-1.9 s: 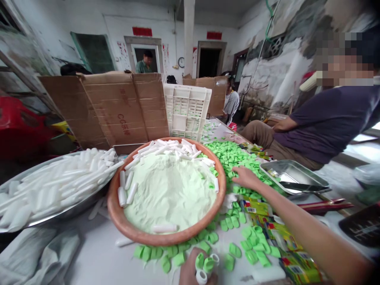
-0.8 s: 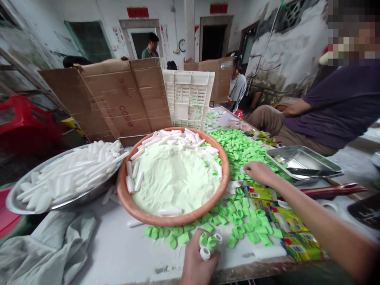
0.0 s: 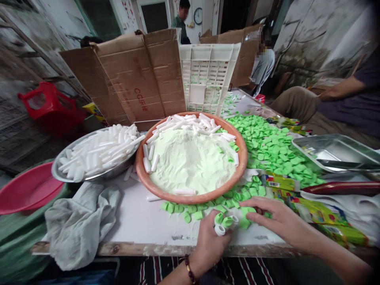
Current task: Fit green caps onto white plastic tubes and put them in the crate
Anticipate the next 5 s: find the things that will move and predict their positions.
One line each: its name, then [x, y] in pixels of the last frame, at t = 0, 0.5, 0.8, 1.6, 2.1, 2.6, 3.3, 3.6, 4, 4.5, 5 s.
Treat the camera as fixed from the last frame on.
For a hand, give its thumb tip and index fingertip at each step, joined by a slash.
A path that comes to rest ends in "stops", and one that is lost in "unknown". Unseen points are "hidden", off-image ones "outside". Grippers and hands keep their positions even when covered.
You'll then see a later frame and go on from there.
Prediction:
bunch of white plastic tubes: [224, 224] [222, 225] [223, 226] [224, 226] [224, 230] [226, 230] [222, 232] [222, 231] [218, 231] [215, 230] [216, 227]
green cap: hidden hidden hidden [239, 205] [235, 222] [238, 223] hidden hidden hidden hidden hidden
green cap: hidden hidden hidden hidden hidden hidden [232, 209] [235, 208] [245, 210] [228, 212] [218, 227]
left hand: [227, 235]/[227, 228] [230, 233]/[229, 228] [229, 232]/[229, 228] [228, 232]/[227, 228] [229, 231]/[230, 232] [227, 231]/[230, 234] [227, 235]/[229, 231] [226, 235]/[229, 231] [222, 238]/[225, 231] [219, 236]/[222, 229] [222, 231]/[223, 225]
right hand: [247, 210]/[241, 204] [243, 215]/[236, 208] [246, 225]/[239, 221] [239, 207]/[236, 205] [237, 222]/[237, 226] [239, 223]/[239, 227] [233, 211]/[232, 209] [237, 209]/[235, 208] [248, 211]/[246, 207] [229, 211]/[226, 209] [217, 234]/[221, 231]

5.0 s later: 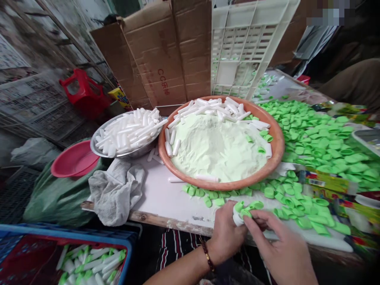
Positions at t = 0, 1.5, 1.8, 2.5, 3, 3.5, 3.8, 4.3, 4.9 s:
green cap: hidden hidden hidden [290, 199] [278, 205] [267, 203] hidden hidden hidden
green cap: hidden hidden hidden hidden hidden hidden hidden [260, 192] [269, 199]
left hand: [249, 219]/[250, 213] [241, 219]/[245, 215] [247, 216]/[247, 213] [243, 216]/[246, 211] [243, 217]/[246, 211] stops
right hand: [246, 220]/[248, 218] [268, 206]/[267, 204] [262, 205]/[262, 207] [287, 203]/[280, 197] [281, 202]/[279, 204] [274, 205]/[272, 205] [280, 217]/[281, 220] [257, 191]/[260, 192] [276, 196]/[272, 197]

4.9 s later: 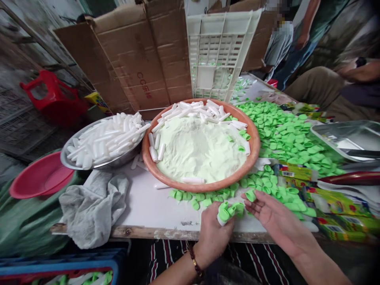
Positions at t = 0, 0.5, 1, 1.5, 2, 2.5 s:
green cap: [251, 196] [251, 207] [250, 211] hidden hidden hidden
right hand: [256, 192]/[253, 193] [256, 206]/[254, 202] [255, 214]/[252, 209] [258, 213]/[252, 208] [263, 182]/[267, 184] [257, 205]/[254, 203]

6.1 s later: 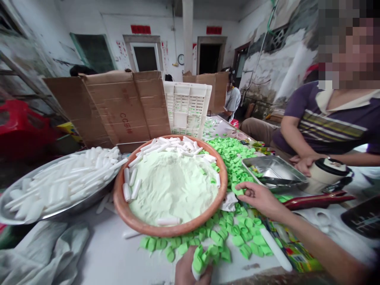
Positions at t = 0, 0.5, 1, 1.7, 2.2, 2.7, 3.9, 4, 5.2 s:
green cap: [238, 190] [219, 229] [215, 237] [212, 244] hidden hidden hidden hidden hidden
left hand: [207, 266]/[208, 255] [208, 269]/[209, 258] [208, 267]/[209, 260] [211, 257]/[212, 258] [207, 267]/[205, 261] [213, 269]/[207, 258] [212, 266]/[213, 261] [212, 267]/[213, 261] [210, 263]/[208, 256]
right hand: [239, 196]/[236, 191] [221, 237]/[218, 226] [218, 240]/[219, 226] [214, 245]/[212, 245] [241, 187]/[240, 185] [233, 218]/[234, 210] [221, 249]/[207, 256] [219, 249]/[207, 259] [249, 202]/[246, 202]

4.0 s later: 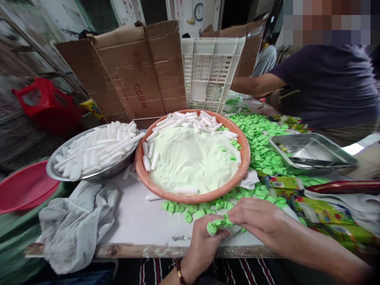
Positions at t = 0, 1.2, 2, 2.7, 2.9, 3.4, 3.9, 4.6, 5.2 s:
green cap: hidden hidden hidden hidden hidden hidden hidden [264, 214] [232, 225]
left hand: [229, 233]/[231, 228] [227, 229]/[225, 224] [226, 232]/[226, 227] [227, 233]/[226, 229] [227, 232]/[226, 228] [226, 231]/[225, 226] [226, 231]/[225, 229] [226, 235]/[226, 232] [229, 239]/[232, 238]
right hand: [241, 220]/[227, 226] [276, 181]/[270, 181] [258, 195]/[261, 197] [262, 216]/[257, 214] [244, 217]/[243, 214] [238, 215]/[234, 211] [290, 220]/[282, 221] [273, 213]/[268, 210] [234, 226]/[232, 226]

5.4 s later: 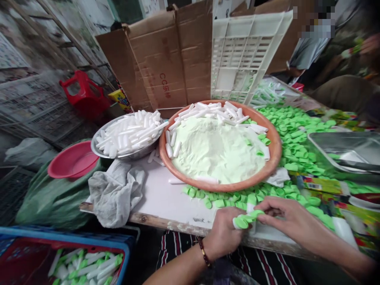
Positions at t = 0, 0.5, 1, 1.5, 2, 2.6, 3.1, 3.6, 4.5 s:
bunch of white plastic tubes: [240, 222] [173, 212] [171, 215] [196, 221] [170, 206] [196, 208] [195, 216] [166, 200] hidden
left hand: [248, 223]/[253, 233] [184, 211]/[185, 206] [179, 209]/[181, 205] [200, 225]/[196, 226] [178, 206]/[179, 205] [192, 215]/[194, 213] [193, 217]/[193, 217] [169, 203]/[170, 195] unknown
right hand: [257, 215]/[257, 216] [218, 206]/[214, 198] [214, 209]/[212, 209] [200, 222]/[191, 218] [200, 201]/[199, 193] [198, 215]/[197, 208] [193, 221]/[192, 218] [248, 212]/[252, 211] [223, 216]/[222, 209]

